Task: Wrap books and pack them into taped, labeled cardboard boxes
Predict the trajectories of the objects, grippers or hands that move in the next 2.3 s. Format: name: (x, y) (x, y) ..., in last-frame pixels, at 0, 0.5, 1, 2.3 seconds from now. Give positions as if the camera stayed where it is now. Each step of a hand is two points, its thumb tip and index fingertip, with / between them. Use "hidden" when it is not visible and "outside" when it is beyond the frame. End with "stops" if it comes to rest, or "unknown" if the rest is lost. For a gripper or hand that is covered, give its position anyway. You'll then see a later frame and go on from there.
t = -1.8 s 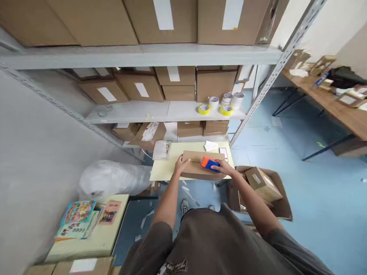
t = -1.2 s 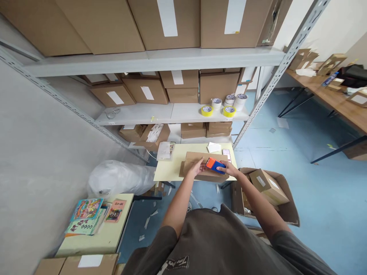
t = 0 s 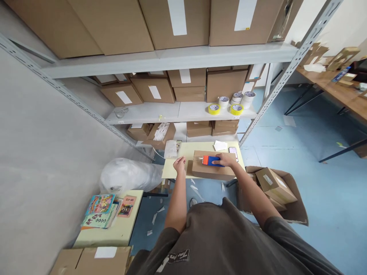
blue and orange tape dispenser: (212, 160) (210, 159) (208, 160) (241, 170)
right hand: (211, 163)/(219, 162) (208, 162)/(216, 161) (205, 159)/(213, 160) (240, 168)/(242, 170)

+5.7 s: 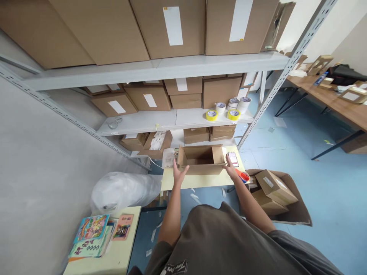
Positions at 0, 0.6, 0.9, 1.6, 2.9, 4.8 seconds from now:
brown cardboard box: (201, 160) (200, 162) (201, 160) (202, 161) (209, 162) (210, 160)
left hand: (187, 166)/(177, 159) (193, 175)/(188, 165) (192, 170)/(188, 170) (192, 169)/(189, 170) (197, 172)/(194, 171) (162, 167)/(163, 164)
right hand: (223, 166)/(225, 154) (211, 163)/(216, 151) (220, 158)/(220, 150) (226, 162)/(227, 161) (211, 152)/(210, 147) (172, 164)/(174, 163)

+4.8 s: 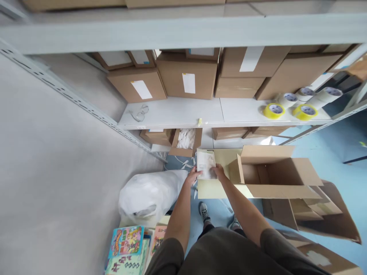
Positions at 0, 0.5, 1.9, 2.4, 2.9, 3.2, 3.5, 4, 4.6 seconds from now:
brown cardboard box: (272, 173) (272, 173) (270, 171) (272, 167) (270, 168) (267, 168) (262, 167) (262, 166) (259, 168)
book in white wrap: (206, 164) (209, 158) (279, 177) (279, 177) (279, 177) (279, 177) hidden hidden hidden
left hand: (204, 172)/(201, 167) (205, 172)/(199, 161) (259, 174)/(253, 169) (271, 185)/(253, 170) (266, 189)/(251, 174) (260, 178)/(243, 165) (253, 175)/(233, 163) (256, 157)/(253, 143) (252, 165)/(250, 164)
right hand: (211, 168)/(213, 166) (220, 165)/(221, 156) (293, 156)/(288, 150) (315, 169)/(312, 159) (318, 172)/(307, 166) (306, 186)/(299, 177) (291, 175)/(293, 164) unknown

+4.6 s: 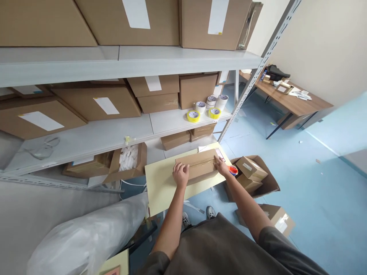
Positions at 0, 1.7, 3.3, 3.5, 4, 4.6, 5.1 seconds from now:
blue and orange tape dispenser: (233, 170) (230, 167) (209, 163) (210, 163) (209, 162) (211, 157) (205, 161)
left hand: (187, 166)/(187, 166) (183, 166)/(176, 165) (200, 161)/(200, 163) (202, 159)/(201, 161) (200, 159)/(198, 160) (178, 163)/(176, 165) (174, 172)/(171, 176)
right hand: (214, 163)/(215, 156) (229, 170)/(229, 168) (209, 166)/(210, 164) (211, 165)/(210, 164) (209, 163)/(210, 163) (211, 159)/(213, 157) (204, 164)/(208, 160)

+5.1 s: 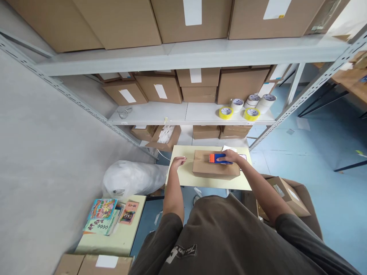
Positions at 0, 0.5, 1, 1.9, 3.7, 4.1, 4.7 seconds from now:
brown cardboard box: (216, 165) (216, 166) (217, 165) (206, 160) (222, 163) (210, 161) (194, 162)
blue and orange tape dispenser: (219, 158) (218, 159) (220, 159) (243, 158) (270, 169) (241, 165) (194, 156)
left hand: (189, 157)/(187, 159) (194, 159)/(191, 159) (201, 155)/(198, 157) (189, 153)/(189, 156) (208, 151)/(206, 156) (191, 148)/(192, 153) (184, 151)/(181, 150)
right hand: (217, 161)/(224, 159) (217, 159)/(222, 159) (220, 160)/(224, 159) (243, 158)/(253, 160) (266, 166)/(276, 170) (241, 164)/(247, 168) (194, 157)/(199, 158)

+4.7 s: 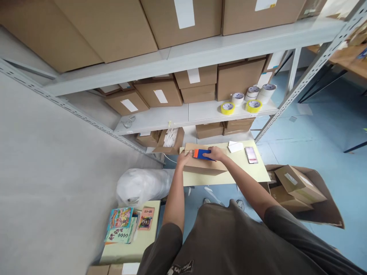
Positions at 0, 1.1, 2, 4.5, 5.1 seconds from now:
brown cardboard box: (204, 160) (222, 162) hidden (210, 153) (210, 152)
blue and orange tape dispenser: (203, 154) (271, 161) (196, 155) (244, 167) (244, 167)
left hand: (192, 151)/(189, 151) (206, 156)/(205, 157) unknown
right hand: (203, 155)/(209, 156) (266, 160)/(278, 163) (194, 156)/(201, 153) (224, 161)/(225, 161) (230, 151)/(232, 147)

